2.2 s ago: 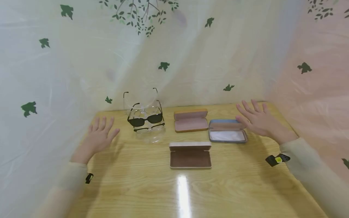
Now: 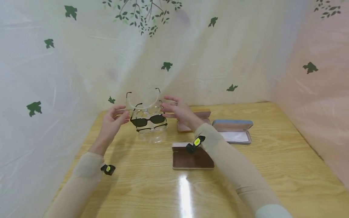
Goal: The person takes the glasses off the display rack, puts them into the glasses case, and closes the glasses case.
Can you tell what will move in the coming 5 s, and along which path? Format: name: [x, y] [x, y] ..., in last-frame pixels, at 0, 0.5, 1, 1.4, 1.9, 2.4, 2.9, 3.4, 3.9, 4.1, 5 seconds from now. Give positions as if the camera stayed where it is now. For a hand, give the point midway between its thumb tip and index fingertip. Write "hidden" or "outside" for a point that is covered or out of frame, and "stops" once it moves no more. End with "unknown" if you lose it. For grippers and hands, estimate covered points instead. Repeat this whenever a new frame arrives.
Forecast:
thin metal-framed glasses: [145, 111] [145, 110] [145, 108] [155, 108] [182, 122] [195, 134] [194, 135] stops
left hand: [128, 109] [127, 107] [127, 105] [136, 107] [161, 120] [177, 130] [177, 132] [174, 132] stops
right hand: [164, 101] [163, 100] [166, 97] [177, 98] [203, 112] [216, 126] [215, 128] [211, 129] [208, 135] stops

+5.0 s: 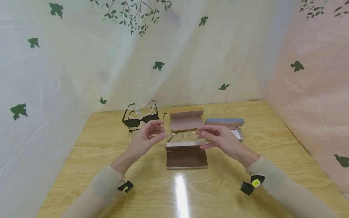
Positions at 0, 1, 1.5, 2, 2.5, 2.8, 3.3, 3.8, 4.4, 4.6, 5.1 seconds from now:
thin metal-framed glasses: [185, 136] [184, 134] [183, 134] [185, 135] [185, 137] [186, 147] [186, 156] stops
left hand: [165, 129] [170, 131] [172, 134] [175, 137] [175, 140] [175, 148] [174, 158] [174, 159] [172, 157] [171, 157] [169, 156]
right hand: [200, 132] [198, 131] [198, 130] [199, 131] [200, 133] [201, 143] [201, 153] [204, 154] [203, 156] [204, 155] [206, 154]

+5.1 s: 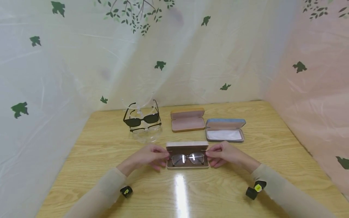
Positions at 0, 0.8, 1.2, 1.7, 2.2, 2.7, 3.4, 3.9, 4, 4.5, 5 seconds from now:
thin metal-framed glasses: [188, 159] [188, 159] [188, 159] [184, 154] [183, 153] [183, 154] [183, 154] [183, 154] [183, 154] hidden hidden
beige glasses case with brown lining: [188, 156] [188, 156] [188, 156] [184, 151] stops
left hand: [170, 156] [168, 147] [169, 147] [167, 144] [167, 142] [167, 141] [167, 144] [165, 146] [165, 146] [167, 151] [168, 151]
right hand: [207, 154] [207, 144] [206, 145] [203, 140] [202, 139] [202, 140] [202, 142] [202, 143] [202, 143] [199, 148] [200, 150]

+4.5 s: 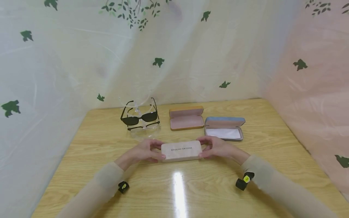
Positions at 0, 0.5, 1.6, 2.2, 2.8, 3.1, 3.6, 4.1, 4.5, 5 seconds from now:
black sunglasses: [140, 119] [140, 119] [140, 119] [140, 119] [140, 119] [140, 119] [140, 119] [141, 118] [144, 121] [147, 128]
left hand: [166, 150] [166, 150] [132, 128] [120, 116] [120, 115] [121, 116] [121, 115] [122, 115] [124, 119] [126, 130]
right hand: [198, 147] [199, 149] [186, 133] [166, 111] [157, 108] [157, 108] [157, 110] [157, 109] [159, 110] [162, 116]

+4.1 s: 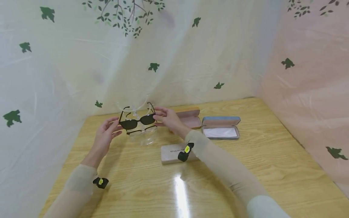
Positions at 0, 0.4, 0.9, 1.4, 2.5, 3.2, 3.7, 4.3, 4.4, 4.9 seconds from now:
black sunglasses: [139, 122] [142, 124] [145, 130] [156, 136] [186, 137] [184, 136] stops
left hand: [120, 119] [122, 123] [125, 133] [136, 143] [167, 133] [167, 131] stops
right hand: [154, 112] [156, 113] [159, 118] [169, 122] [201, 126] [201, 126] [199, 126] stops

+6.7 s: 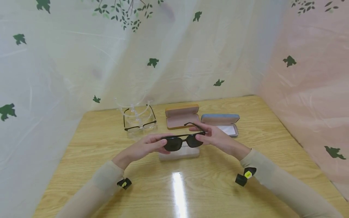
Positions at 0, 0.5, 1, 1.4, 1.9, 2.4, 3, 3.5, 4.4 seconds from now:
black sunglasses: [184, 142] [186, 143] [185, 144] [186, 144] [188, 137] [207, 128] [217, 125] [220, 126] [219, 128]
left hand: [171, 139] [173, 141] [172, 141] [172, 141] [173, 137] [192, 128] [203, 124] [206, 125] [205, 128]
right hand: [193, 128] [190, 139] [190, 139] [190, 139] [203, 133] [222, 125] [232, 125] stops

